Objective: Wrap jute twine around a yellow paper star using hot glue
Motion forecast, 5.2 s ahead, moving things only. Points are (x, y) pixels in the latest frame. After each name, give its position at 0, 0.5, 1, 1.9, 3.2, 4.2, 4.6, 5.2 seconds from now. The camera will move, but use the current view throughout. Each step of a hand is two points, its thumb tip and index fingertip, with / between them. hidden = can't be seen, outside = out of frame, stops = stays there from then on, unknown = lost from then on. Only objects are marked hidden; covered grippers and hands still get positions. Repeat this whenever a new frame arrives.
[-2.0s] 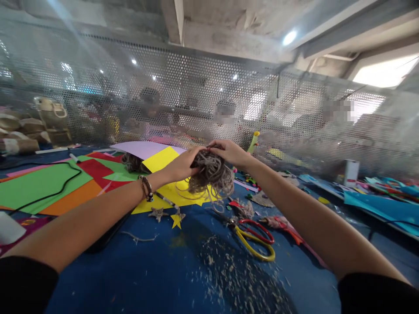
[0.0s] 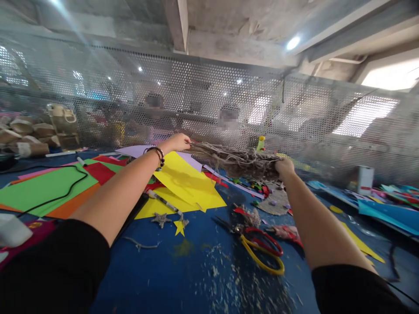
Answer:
tangled bundle of jute twine: (242, 163) (236, 166) (212, 160) (208, 172) (214, 192) (213, 188) (213, 187) (205, 188)
scissors with red and yellow handles: (254, 244) (254, 244) (254, 244) (254, 244) (254, 244) (254, 244) (252, 245) (248, 203)
left hand: (192, 148)/(191, 146) (202, 148)/(201, 144) (219, 140)/(217, 137) (195, 151)/(195, 147) (207, 140)/(206, 138) (195, 150)/(194, 151) (199, 151)/(198, 153) (206, 148)/(202, 158)

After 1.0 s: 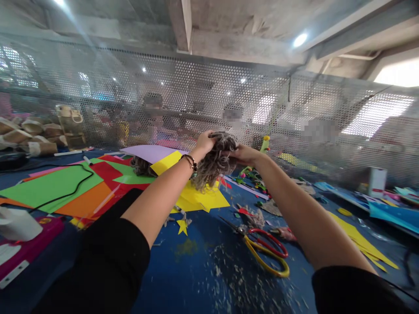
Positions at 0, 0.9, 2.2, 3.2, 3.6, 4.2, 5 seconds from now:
tangled bundle of jute twine: (215, 160) (211, 172) (217, 191) (216, 188) (216, 187) (208, 187) (201, 188)
scissors with red and yellow handles: (259, 246) (259, 246) (259, 246) (259, 246) (256, 245) (251, 203) (232, 185)
left hand: (223, 140)/(221, 136) (198, 150)/(198, 147) (210, 140)/(210, 138) (198, 150)/(197, 150) (202, 151)/(201, 152) (209, 148)/(205, 158) (204, 143)/(204, 141)
right hand: (220, 150)/(217, 150) (242, 163)/(241, 160) (213, 165)/(210, 164) (244, 176)/(243, 176) (264, 252)/(262, 250) (247, 191)/(248, 212) (230, 164)/(227, 193)

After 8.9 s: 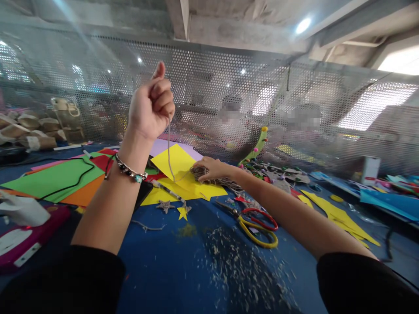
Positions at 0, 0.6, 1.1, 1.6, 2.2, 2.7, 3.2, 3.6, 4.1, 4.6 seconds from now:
tangled bundle of jute twine: (215, 177) (216, 173) (217, 177) (221, 177) (216, 178) (218, 179) (216, 180) (215, 179) (223, 179) (234, 172)
left hand: (162, 82)/(166, 61) (144, 77)/(157, 67) (208, 171)/(210, 170) (205, 168)/(206, 166) (208, 154)/(209, 151) (202, 154)/(204, 153) (205, 162)/(208, 160) (195, 130)/(201, 132) (172, 102)/(173, 110) (203, 139)/(205, 149)
right hand: (201, 173)/(198, 167) (183, 166)/(182, 162) (204, 109)/(192, 129) (225, 96)/(214, 115) (201, 159)/(201, 157) (209, 147)/(208, 147) (199, 130)/(193, 142) (198, 151)/(192, 145) (212, 172)/(212, 167) (222, 157)/(222, 152)

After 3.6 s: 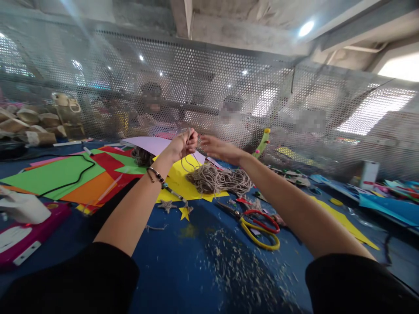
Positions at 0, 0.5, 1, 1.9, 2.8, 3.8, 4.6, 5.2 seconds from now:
tangled bundle of jute twine: (218, 180) (225, 180) (236, 173) (232, 176) (234, 175) (226, 176) (233, 175) (230, 173)
left hand: (199, 131)/(204, 133) (177, 101)/(179, 110) (206, 139)/(209, 149) (213, 160)/(212, 160) (141, 58)/(157, 81) (222, 151)/(223, 150) (209, 81)/(194, 110) (212, 150)/(212, 152)
right hand: (201, 151)/(195, 145) (214, 173)/(213, 168) (224, 158)/(224, 153) unknown

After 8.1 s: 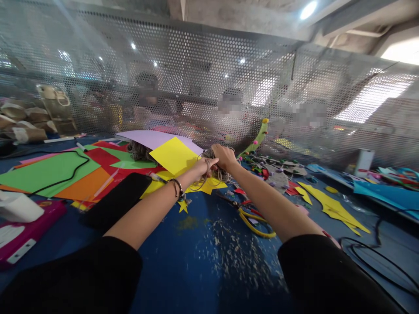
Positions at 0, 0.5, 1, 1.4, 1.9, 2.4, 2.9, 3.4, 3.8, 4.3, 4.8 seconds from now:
tangled bundle of jute twine: (219, 168) (220, 169) (219, 167) (220, 168) (227, 168) (235, 167) (226, 171) (222, 172) (222, 166) (227, 165) (233, 161)

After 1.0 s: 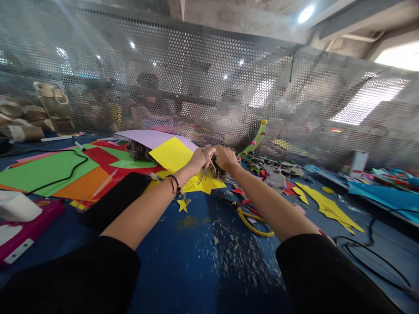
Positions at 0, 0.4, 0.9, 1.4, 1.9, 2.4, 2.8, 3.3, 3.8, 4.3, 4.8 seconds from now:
tangled bundle of jute twine: (219, 167) (220, 168) (227, 168) (235, 167) (225, 171) (222, 171) (222, 166) (228, 164) (232, 161) (236, 161) (236, 161)
scissors with red and yellow handles: (248, 215) (248, 215) (248, 215) (248, 215) (248, 215) (248, 215) (248, 215) (248, 215) (248, 215) (252, 216) (263, 180)
left hand: (216, 147)/(217, 148) (225, 131)/(220, 139) (266, 117)/(233, 133) (244, 118)/(222, 132) (216, 165)/(215, 161) (213, 157)/(212, 154) (209, 92)/(202, 120) (232, 32)/(207, 102) (197, 148)/(194, 155) (202, 174)/(204, 185) (201, 208)/(196, 216)

